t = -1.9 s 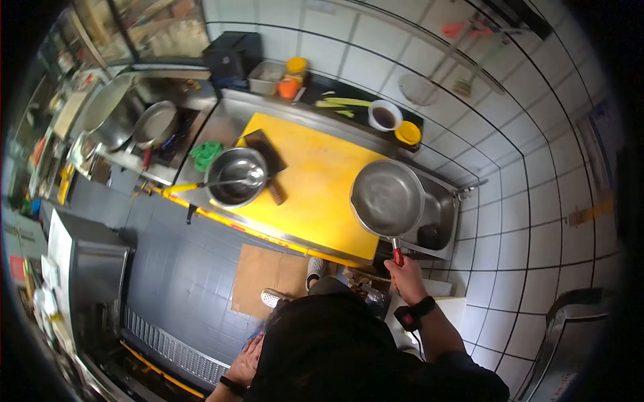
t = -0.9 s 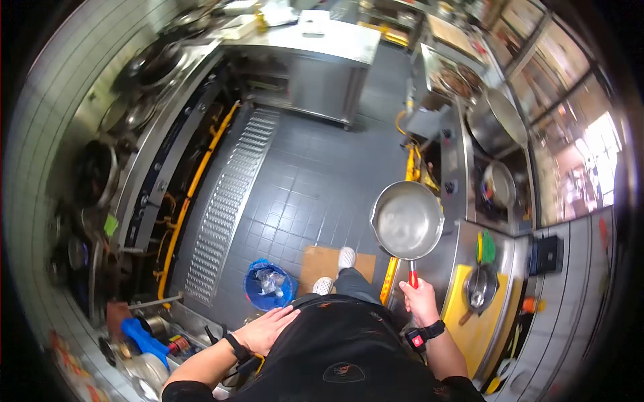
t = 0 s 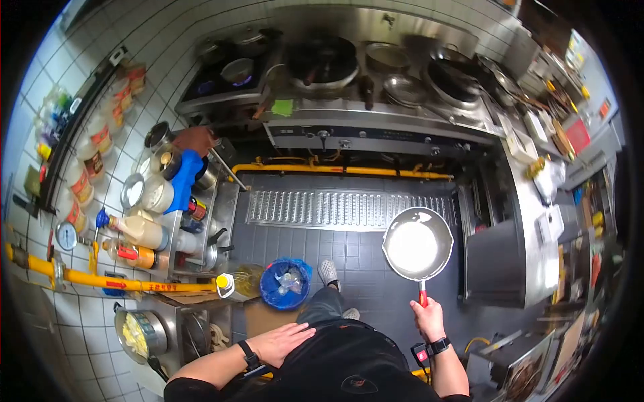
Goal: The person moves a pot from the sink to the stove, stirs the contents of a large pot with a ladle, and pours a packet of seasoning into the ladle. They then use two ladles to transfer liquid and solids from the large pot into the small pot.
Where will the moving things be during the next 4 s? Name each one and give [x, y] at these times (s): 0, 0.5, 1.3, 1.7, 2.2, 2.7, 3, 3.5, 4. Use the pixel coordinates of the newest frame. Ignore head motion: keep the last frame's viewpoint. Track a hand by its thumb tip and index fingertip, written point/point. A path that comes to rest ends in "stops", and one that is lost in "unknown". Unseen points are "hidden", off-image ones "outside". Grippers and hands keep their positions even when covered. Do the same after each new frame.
small metal saucepan with red handle: [418, 244] [324, 168] [221, 117] [209, 101] [200, 88] [193, 79] [197, 79] [202, 79] [204, 82]
left hand: [296, 360]/[314, 332] [271, 309]/[284, 273] [262, 212]/[251, 194] [246, 170]/[237, 159] [203, 154]/[206, 139] [186, 165]/[191, 152] [184, 166]/[189, 156] stops
right hand: [412, 303]/[417, 310] [351, 220]/[360, 225] [251, 129]/[261, 129] [232, 108]/[241, 109] [214, 98]/[221, 98] [199, 90]/[203, 90] [200, 93]/[206, 94] [203, 95]/[207, 97] [203, 98]/[208, 102]

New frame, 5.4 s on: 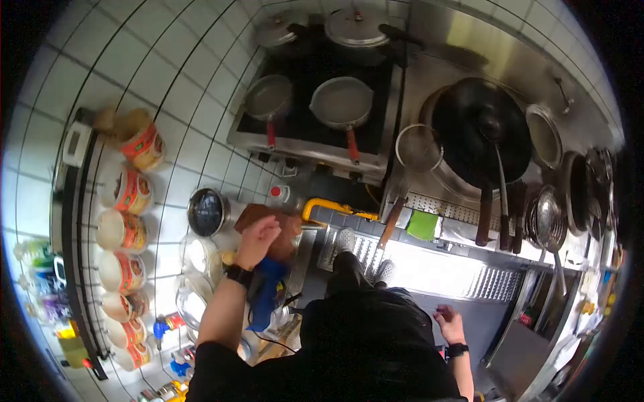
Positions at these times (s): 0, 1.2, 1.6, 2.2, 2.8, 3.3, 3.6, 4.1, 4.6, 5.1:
left hand: [277, 230]/[275, 219] [256, 162]/[258, 162] [256, 162]/[257, 161] [254, 163]/[261, 160] [263, 170]/[265, 174] [300, 177]/[299, 178] [320, 174]/[318, 177] [358, 147]/[358, 154] [378, 203]/[385, 198] [461, 352]/[456, 348]
right hand: [434, 316]/[438, 310] [384, 367]/[380, 372] [388, 366]/[384, 371] [387, 360]/[384, 362] [380, 366]/[381, 369] [377, 372]/[375, 373] [394, 365]/[392, 365] [405, 367]/[403, 368] [382, 358]/[379, 358] [391, 372]/[386, 370]

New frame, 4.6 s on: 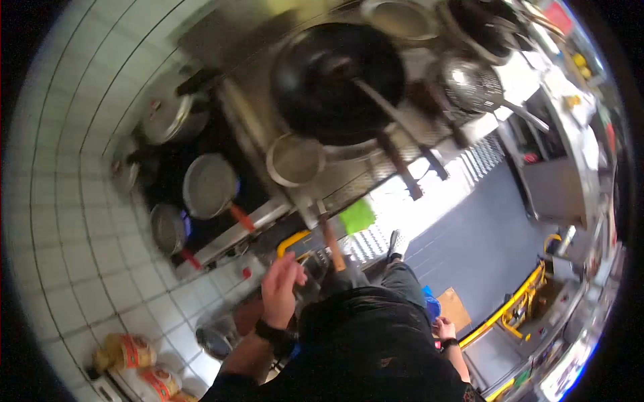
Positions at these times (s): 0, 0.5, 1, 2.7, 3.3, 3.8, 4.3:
long-handled steel ladle: hidden hidden hidden [587, 280] [585, 280] [602, 287] hidden
left hand: [286, 267]/[289, 255] [479, 299]/[476, 292] [540, 285]/[534, 284] [584, 272]/[586, 267] [584, 270]/[584, 268] [598, 279]/[599, 277] unknown
right hand: [437, 318]/[435, 319] [457, 316]/[453, 316] [458, 342]/[454, 342] [516, 325]/[514, 325] [539, 315]/[538, 313] [531, 329]/[531, 329] [527, 329]/[528, 326]

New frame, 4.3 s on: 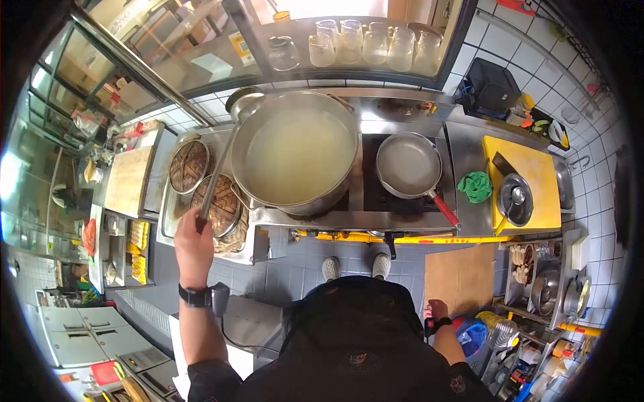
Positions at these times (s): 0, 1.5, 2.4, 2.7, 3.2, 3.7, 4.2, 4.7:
long-handled steel ladle: [223, 154] [262, 156] [261, 177] [278, 182] [282, 201] [251, 179] [264, 154] [303, 169]
left hand: [206, 224]/[199, 211] [241, 184]/[241, 179] [252, 194]/[247, 192] [261, 201]/[258, 197] [254, 216]/[256, 207] [230, 188]/[228, 188] [255, 167]/[251, 167] [278, 184]/[276, 182]
right hand: [430, 301]/[427, 305] [425, 314]/[427, 318] [425, 310]/[424, 312] stops

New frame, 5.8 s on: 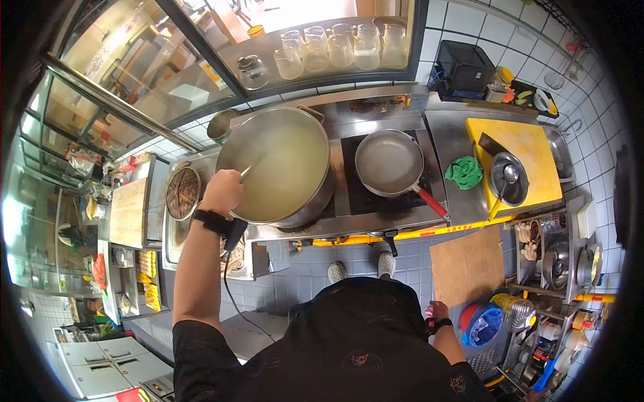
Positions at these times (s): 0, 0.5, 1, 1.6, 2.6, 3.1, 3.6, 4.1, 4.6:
long-handled steel ladle: [248, 171] [261, 207] [220, 200] [231, 206] [277, 203] [272, 199] [263, 201] [257, 198] [251, 193]
left hand: [237, 185]/[235, 185] [237, 222]/[237, 216] [198, 213]/[199, 212] [225, 221]/[220, 219] [246, 241]/[253, 240] [244, 255]/[251, 248] [243, 262]/[246, 251] [240, 265]/[236, 253] [236, 261]/[232, 251]

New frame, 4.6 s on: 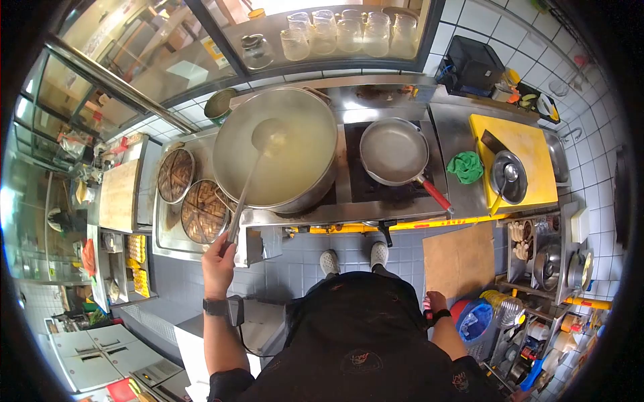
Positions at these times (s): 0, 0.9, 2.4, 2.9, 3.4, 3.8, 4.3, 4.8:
long-handled steel ladle: [252, 175] [231, 178] [267, 155] [241, 183] [267, 196] [307, 176] [287, 177] [272, 181]
left hand: [234, 247]/[230, 236] [216, 205]/[216, 191] [252, 175]/[250, 178] [238, 206]/[238, 206] [262, 215]/[258, 216] [297, 208]/[299, 207] [294, 241]/[287, 234] [291, 261]/[276, 246]
right hand: [427, 297]/[425, 300] [422, 294]/[422, 297] [581, 149]/[584, 140] unknown

